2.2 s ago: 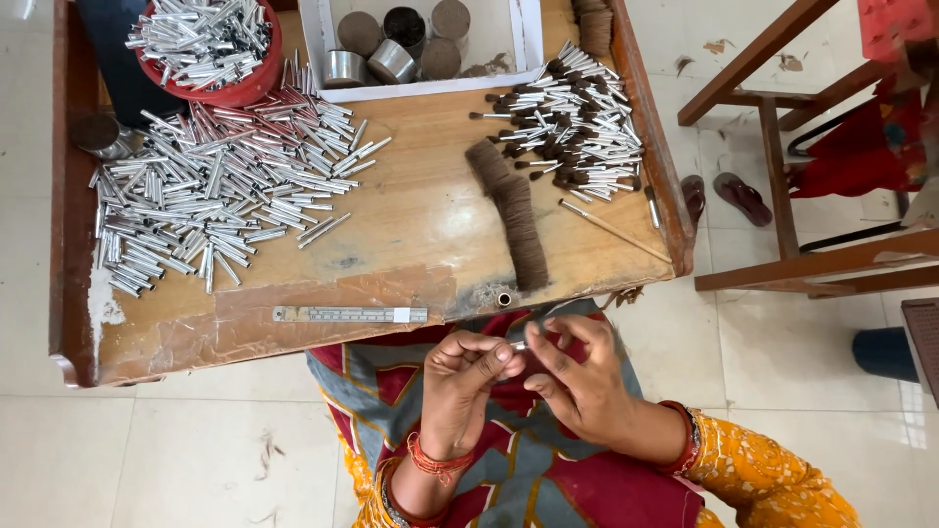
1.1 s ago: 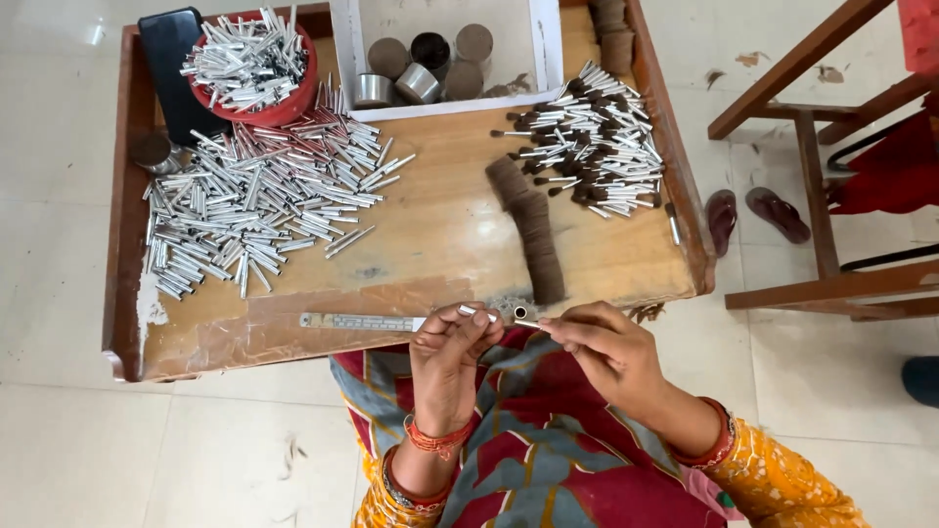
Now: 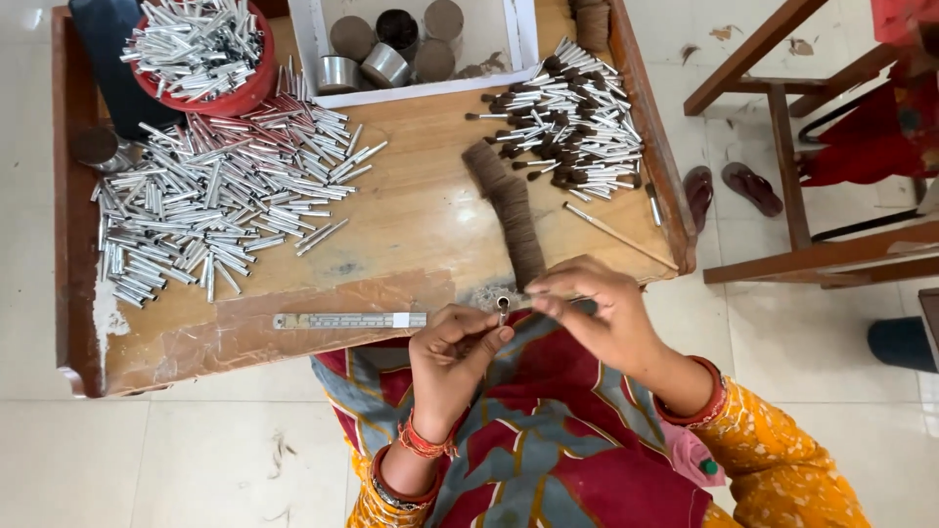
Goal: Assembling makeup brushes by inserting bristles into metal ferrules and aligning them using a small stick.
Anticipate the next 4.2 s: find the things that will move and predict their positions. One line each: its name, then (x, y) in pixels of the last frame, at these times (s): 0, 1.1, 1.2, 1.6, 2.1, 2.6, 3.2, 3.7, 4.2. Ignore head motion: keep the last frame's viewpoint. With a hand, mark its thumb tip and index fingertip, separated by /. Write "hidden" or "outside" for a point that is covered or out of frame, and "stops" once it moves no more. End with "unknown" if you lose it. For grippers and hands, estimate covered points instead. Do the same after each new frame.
silver ferrule with brown bristles: (500, 318) (505, 327) (503, 334) (471, 338) (445, 329) (444, 325) hidden hidden hidden
left hand: (502, 333)/(496, 322) (506, 348)/(483, 330) (503, 361)/(492, 346) (410, 341)/(395, 313) (413, 348)/(402, 315) (413, 352)/(397, 318) (534, 263)/(535, 250) (537, 265)/(529, 252) (537, 277)/(528, 263)
right hand: (548, 295)/(542, 281) (511, 338)/(517, 326) (512, 345)/(515, 337) (490, 351)/(478, 333) (463, 342)/(448, 327) (465, 337)/(450, 322) (582, 302)/(554, 287) (572, 298)/(555, 282) (560, 301)/(549, 286)

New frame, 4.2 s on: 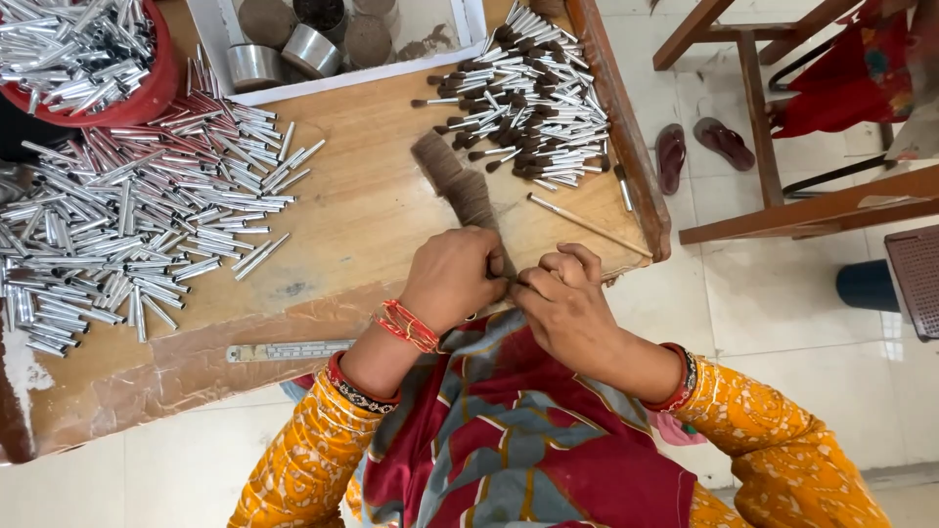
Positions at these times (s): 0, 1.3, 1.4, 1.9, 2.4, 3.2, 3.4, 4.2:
tuft of brown bristles: (511, 283) (503, 350) (504, 353) (503, 365) (492, 314) (483, 322) (482, 326) (477, 315)
left hand: (500, 283)/(489, 268) (496, 362)/(497, 347) (496, 362)/(498, 350) (507, 368)/(510, 366) (472, 326)/(460, 300) (474, 333)/(465, 308) (477, 341)/(453, 303) (368, 309)/(354, 290)
right hand: (527, 307)/(513, 293) (533, 370)/(520, 345) (530, 371)/(521, 350) (525, 372)/(512, 363) (516, 319)/(510, 314) (495, 346)/(485, 300) (497, 352)/(481, 317) (484, 332)/(471, 313)

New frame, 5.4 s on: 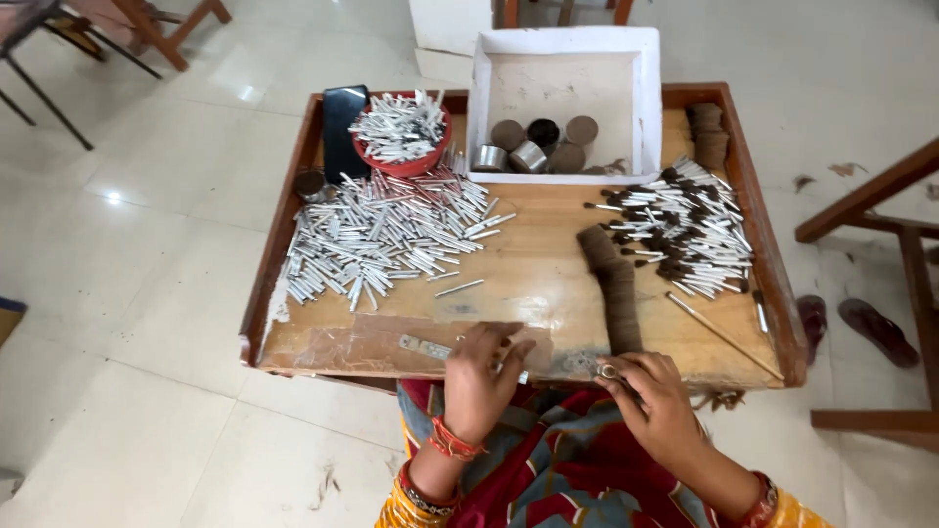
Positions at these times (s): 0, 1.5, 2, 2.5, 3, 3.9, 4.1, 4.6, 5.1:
tuft of brown bristles: (609, 370) (608, 367) (612, 369) (619, 421) (623, 423) (604, 431) (612, 419) (626, 415) (620, 407)
left hand: (524, 343)/(516, 330) (596, 381)/(595, 361) (604, 385)/(597, 363) (604, 417)/(620, 422) (609, 427)/(614, 427) (599, 435)/(606, 433) (570, 403)/(573, 398) (405, 263)/(406, 265) (531, 337)/(526, 326)
right hand: (607, 382)/(604, 360) (611, 385)/(607, 353) (622, 371)/(617, 364) (639, 424)/(631, 411) (645, 428)/(633, 414) (625, 445)/(616, 425) (634, 432)/(620, 412) (643, 429)/(631, 406) (642, 421)/(633, 404)

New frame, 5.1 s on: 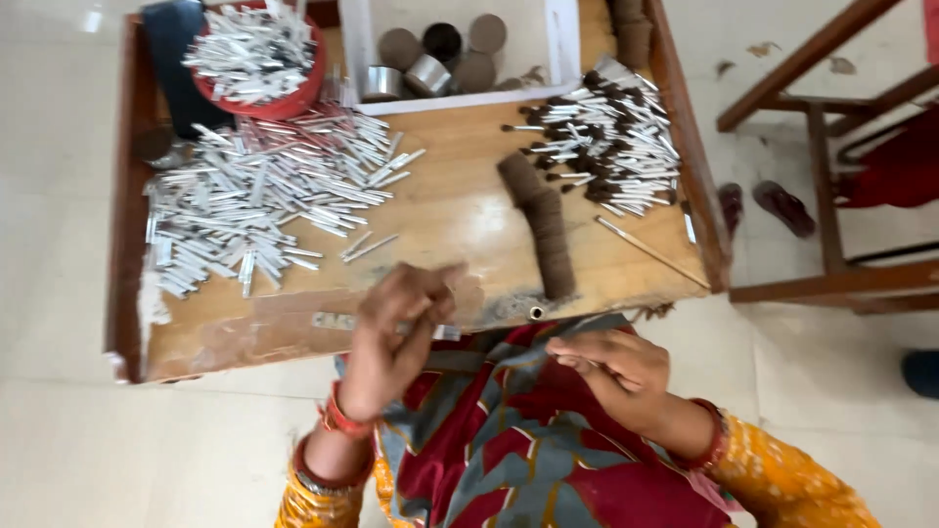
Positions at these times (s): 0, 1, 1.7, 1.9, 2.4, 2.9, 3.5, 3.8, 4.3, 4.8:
thin wooden stick with metal tip: (653, 252) (653, 252) (653, 252) (653, 252) (653, 252) (653, 252) (653, 252) (645, 244) (558, 341) (561, 344)
tuft of brown bristles: (552, 349) (555, 368) (558, 364) (568, 367) (564, 364) (559, 354) (555, 355) (510, 320) hidden hidden
silver metal ferrule: hidden (541, 366) (544, 362) (546, 362) (547, 362) (546, 354) (536, 350) (491, 315) (488, 318) (503, 327)
left hand: (444, 301)/(436, 291) (533, 356)/(532, 354) (531, 358)/(526, 354) (532, 361)/(525, 352) (532, 360)/(528, 353) (533, 359)/(528, 349) (543, 361)/(543, 342) (495, 323)/(491, 314) (488, 322)/(488, 311) (510, 336)/(502, 327)
right hand: (575, 357)/(563, 344) (568, 371)/(563, 357) (560, 378)/(549, 350) (558, 387)/(560, 320) (570, 377)/(565, 349) (553, 395)/(558, 343) (564, 362)/(569, 343) (653, 253)/(651, 225) (575, 350)/(558, 332) (574, 356)/(557, 334)

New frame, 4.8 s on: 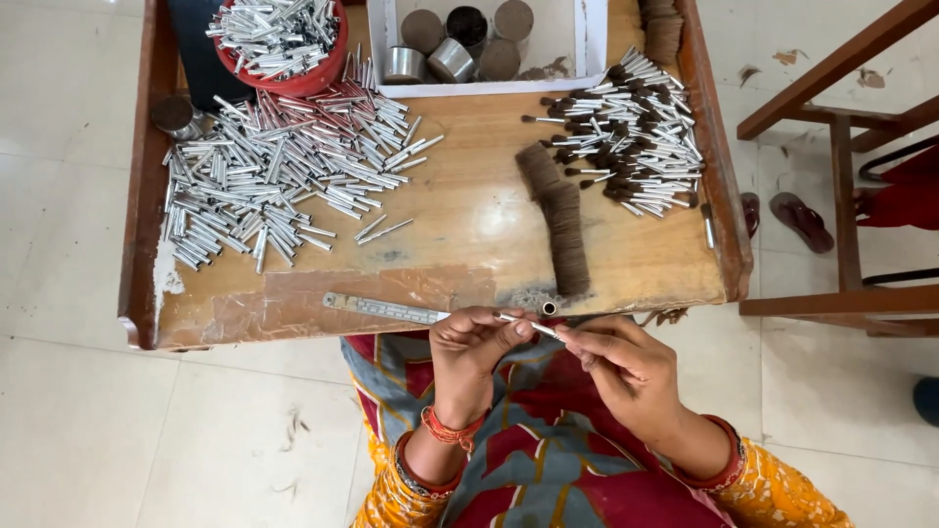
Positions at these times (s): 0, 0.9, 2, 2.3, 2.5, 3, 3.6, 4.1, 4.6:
thin wooden stick with metal tip: (569, 340) (669, 257) stops
tuft of brown bristles: hidden hidden hidden hidden (475, 331) (467, 326) (466, 328) (521, 348) (547, 346)
silver metal ferrule: (512, 318) (543, 326) (541, 344) (517, 351) (492, 334) (481, 329) (480, 331) (506, 344) (546, 359)
left hand: (519, 328)/(512, 318) (541, 339)/(536, 325) (532, 363)/(512, 339) (490, 377)/(494, 357) (438, 339)/(430, 317) (430, 338)/(427, 313) (441, 340)/(433, 317) (505, 357)/(502, 340) (550, 372)/(545, 363)
right hand: (581, 352)/(567, 329) (551, 335)/(550, 318) (541, 355)/(548, 343) (529, 355)/(520, 338) (516, 349)/(497, 327) (503, 346)/(484, 327) (499, 347)/(482, 328) (535, 360)/(536, 348) (548, 347)/(551, 345)

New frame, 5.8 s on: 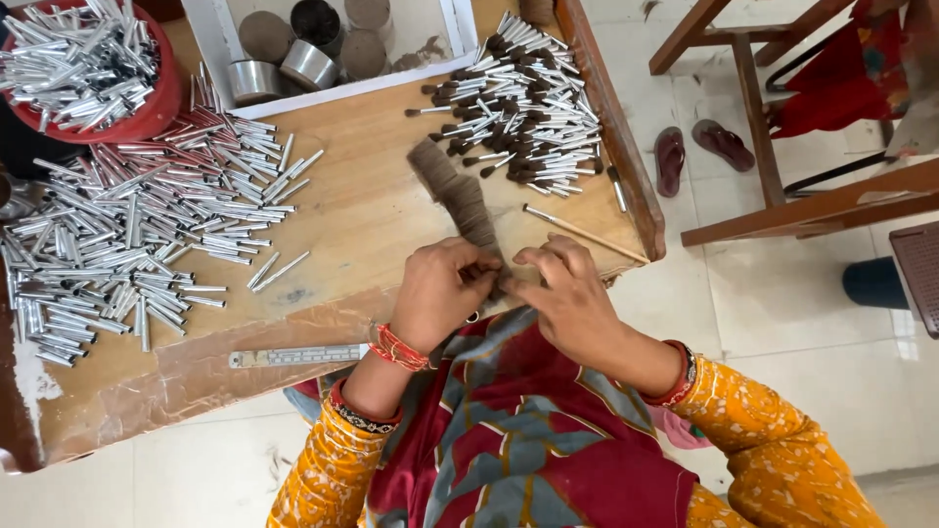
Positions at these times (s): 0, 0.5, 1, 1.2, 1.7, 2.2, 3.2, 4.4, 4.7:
small brass shaping cup: (472, 317) (472, 317) (472, 317) (472, 317) (472, 317) (472, 317) (472, 317) (474, 331) (482, 336)
tuft of brown bristles: (503, 279) (512, 289) (509, 286) (507, 300) (503, 298) (502, 354) (495, 321) (476, 329) (481, 334)
left hand: (492, 277)/(495, 263) (500, 290)/(493, 268) (503, 295)/(490, 270) (493, 279)/(483, 262) (473, 279)/(458, 265) (498, 364)/(497, 351) (472, 341)/(453, 314) (469, 344)/(444, 305) (467, 347)/(442, 305)
right hand: (547, 302)/(509, 283) (524, 308)/(517, 298) (531, 317)/(515, 303) (529, 317)/(518, 308) (527, 325)/(511, 302) (525, 366)/(516, 352) (518, 326)/(513, 317) (490, 355)/(473, 322) (489, 351)/(483, 324)

